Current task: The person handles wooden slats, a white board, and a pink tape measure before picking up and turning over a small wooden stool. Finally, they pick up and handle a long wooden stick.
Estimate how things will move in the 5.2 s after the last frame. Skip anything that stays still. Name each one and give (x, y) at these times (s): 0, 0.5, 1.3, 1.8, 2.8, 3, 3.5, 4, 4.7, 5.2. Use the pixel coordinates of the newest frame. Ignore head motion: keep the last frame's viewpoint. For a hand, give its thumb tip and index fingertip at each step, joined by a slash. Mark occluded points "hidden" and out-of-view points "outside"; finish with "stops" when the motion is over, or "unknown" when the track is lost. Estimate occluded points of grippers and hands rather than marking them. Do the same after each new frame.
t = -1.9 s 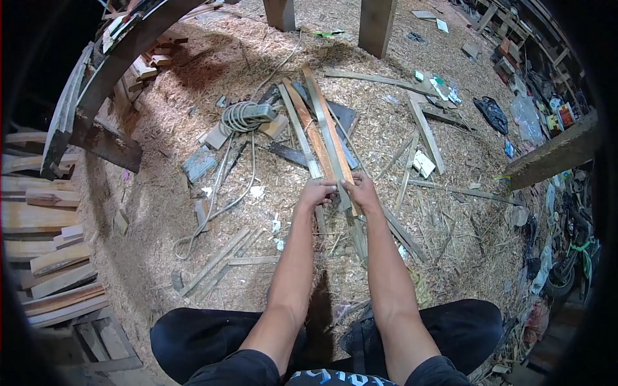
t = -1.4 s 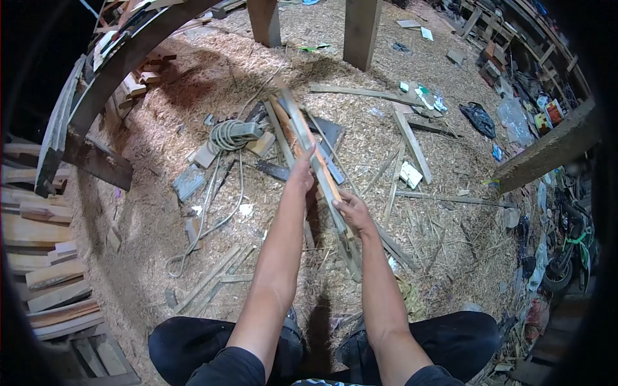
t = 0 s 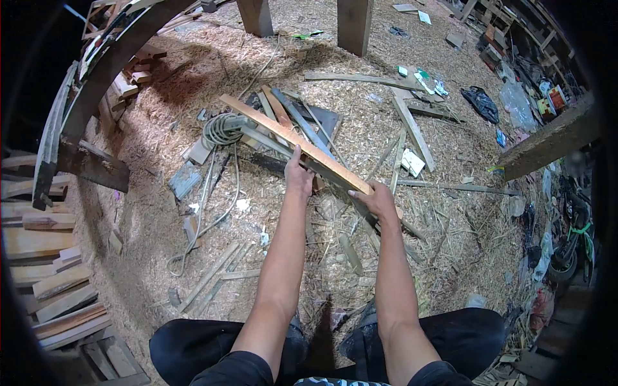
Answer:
left hand: (296, 146)/(304, 145) (282, 146)/(296, 145) unknown
right hand: (352, 195)/(364, 188) (370, 195)/(385, 180) unknown

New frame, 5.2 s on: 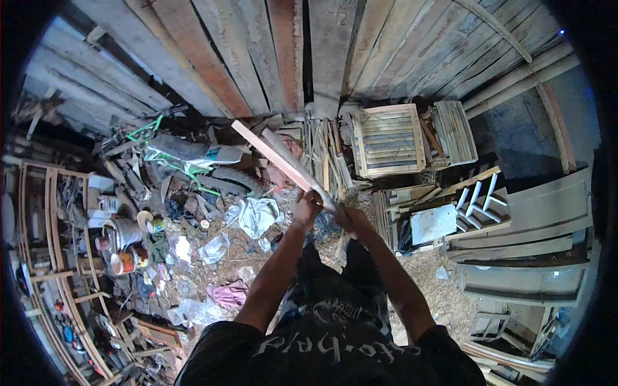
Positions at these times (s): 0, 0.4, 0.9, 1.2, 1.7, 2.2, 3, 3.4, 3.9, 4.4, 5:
bundle of wooden slats: (295, 172) (331, 151) (336, 171) (337, 170) (339, 169) (340, 165) (340, 165) (340, 165) hidden hidden hidden
left hand: (312, 190)/(314, 187) (333, 180)/(331, 176) (334, 176)/(334, 173) (333, 174)/(332, 171) (328, 175)/(327, 176) (323, 187)/(323, 188) (363, 206)/(361, 207) (429, 257)/(424, 258) (444, 319)/(442, 317) (457, 333)/(457, 331) (463, 341)/(463, 340)
right hand: (336, 220)/(338, 210) (338, 205)/(346, 196) (337, 187)/(340, 185) (337, 179)/(342, 178) (341, 173)/(344, 172) (350, 198)/(351, 198) (414, 252)/(410, 253) (434, 305)/(428, 308) (430, 351)/(427, 349) (436, 355)/(432, 355) (443, 362)/(438, 361)

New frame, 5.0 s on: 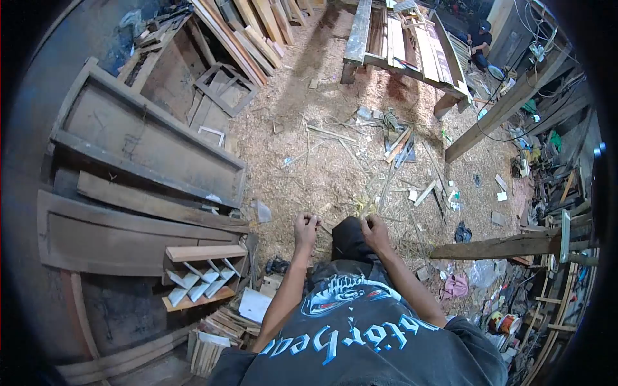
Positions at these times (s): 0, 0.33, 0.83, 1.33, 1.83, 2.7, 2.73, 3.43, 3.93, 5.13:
pink tape measure: hidden hidden hidden (333, 76) (333, 76) (333, 76) (333, 76) (333, 76) (333, 76) (327, 49)
left hand: (314, 214)/(313, 216) (301, 181)/(300, 183) (295, 122)/(295, 122) (282, 69)/(282, 69) (280, 48)/(280, 49) (298, 16)/(298, 17) (299, 16)/(299, 18) (310, 14)/(310, 15) (319, 70)/(318, 71) (323, 48)/(323, 49)
right hand: (362, 217)/(366, 223) (344, 171)/(347, 174) (333, 118)/(337, 120) (310, 72)/(313, 75) (300, 47)/(304, 49) (315, 17)/(318, 17) (315, 17)/(318, 17) (319, 11)/(323, 11) (325, 74)/(331, 75) (328, 49)/(329, 53)

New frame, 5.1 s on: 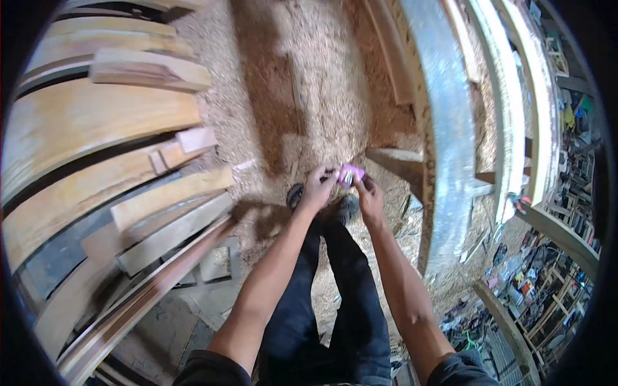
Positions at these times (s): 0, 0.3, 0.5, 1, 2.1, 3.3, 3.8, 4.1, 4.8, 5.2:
pink tape measure: (351, 176) (362, 237) (382, 327) outside outside outside outside outside outside hidden
left hand: (336, 173)/(336, 170) (341, 235)/(344, 219) (341, 342)/(336, 316) outside outside outside outside outside unknown
right hand: (356, 178)/(354, 174) (384, 247)/(370, 231) (403, 333)/(385, 301) outside outside outside outside outside unknown

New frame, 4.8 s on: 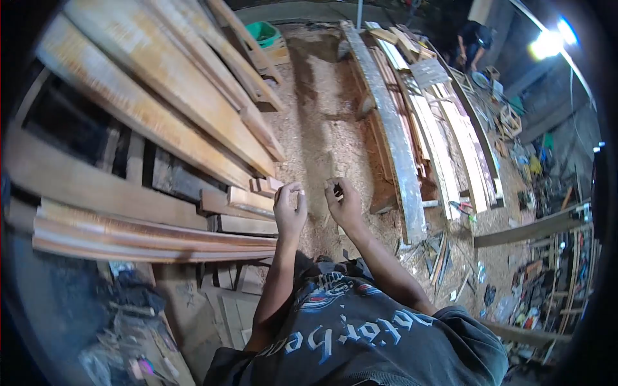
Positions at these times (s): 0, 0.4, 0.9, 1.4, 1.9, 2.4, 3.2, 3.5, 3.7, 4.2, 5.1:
small slatted wooden stool: (430, 75) (430, 75) (430, 75) (430, 75) (430, 75) (430, 75) (429, 75) (442, 72) (449, 76) (458, 95) (463, 198)
left hand: (301, 192)/(299, 186) (329, 141)/(329, 136) (346, 109)/(346, 106) (378, 77)/(378, 75) (393, 74)/(393, 73) (405, 80)/(404, 81) (420, 75)/(420, 80) (423, 73)/(421, 79) (419, 61)/(416, 62) (441, 80)/(443, 80) (472, 169)/(466, 191)
right hand: (329, 186)/(332, 184) (359, 147)/(361, 149) (377, 115)/(378, 117) (406, 85)/(407, 87) (418, 80)/(418, 82) (419, 84)/(420, 88) (425, 82)/(429, 83) (433, 83)/(438, 85) (438, 88)/(442, 92) (442, 108)/(449, 114) (448, 229)/(450, 238)

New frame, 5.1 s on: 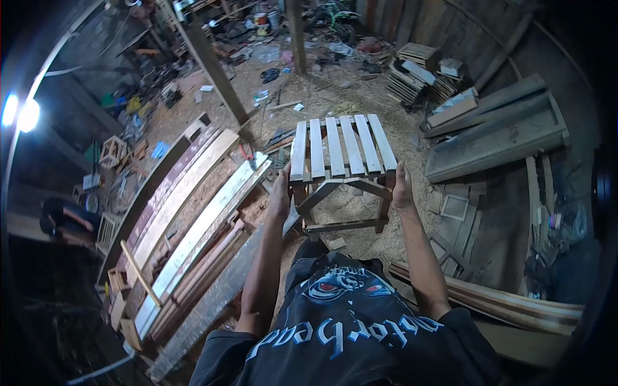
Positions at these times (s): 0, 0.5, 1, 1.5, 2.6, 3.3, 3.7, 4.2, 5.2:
small slatted wooden stool: (343, 164) (366, 111) (397, 87) (442, 59) (437, 49) (442, 36) (443, 32) (436, 33) (429, 43)
left hand: (282, 171)/(297, 162) (322, 110)/(328, 113) (360, 86)/(367, 100) (411, 71)/(404, 72) (416, 54)/(413, 57) (425, 38)/(426, 41) (429, 32)/(430, 36) (423, 37)/(423, 37) (415, 48)/(412, 51)
right hand: (401, 163)/(385, 154) (410, 123)/(404, 122) (424, 98)/(422, 103) (464, 82)/(454, 83) (448, 68)/(448, 79) (449, 53)/(446, 56) (449, 49)/(448, 55) (446, 48)/(442, 53) (435, 52)/(439, 56)

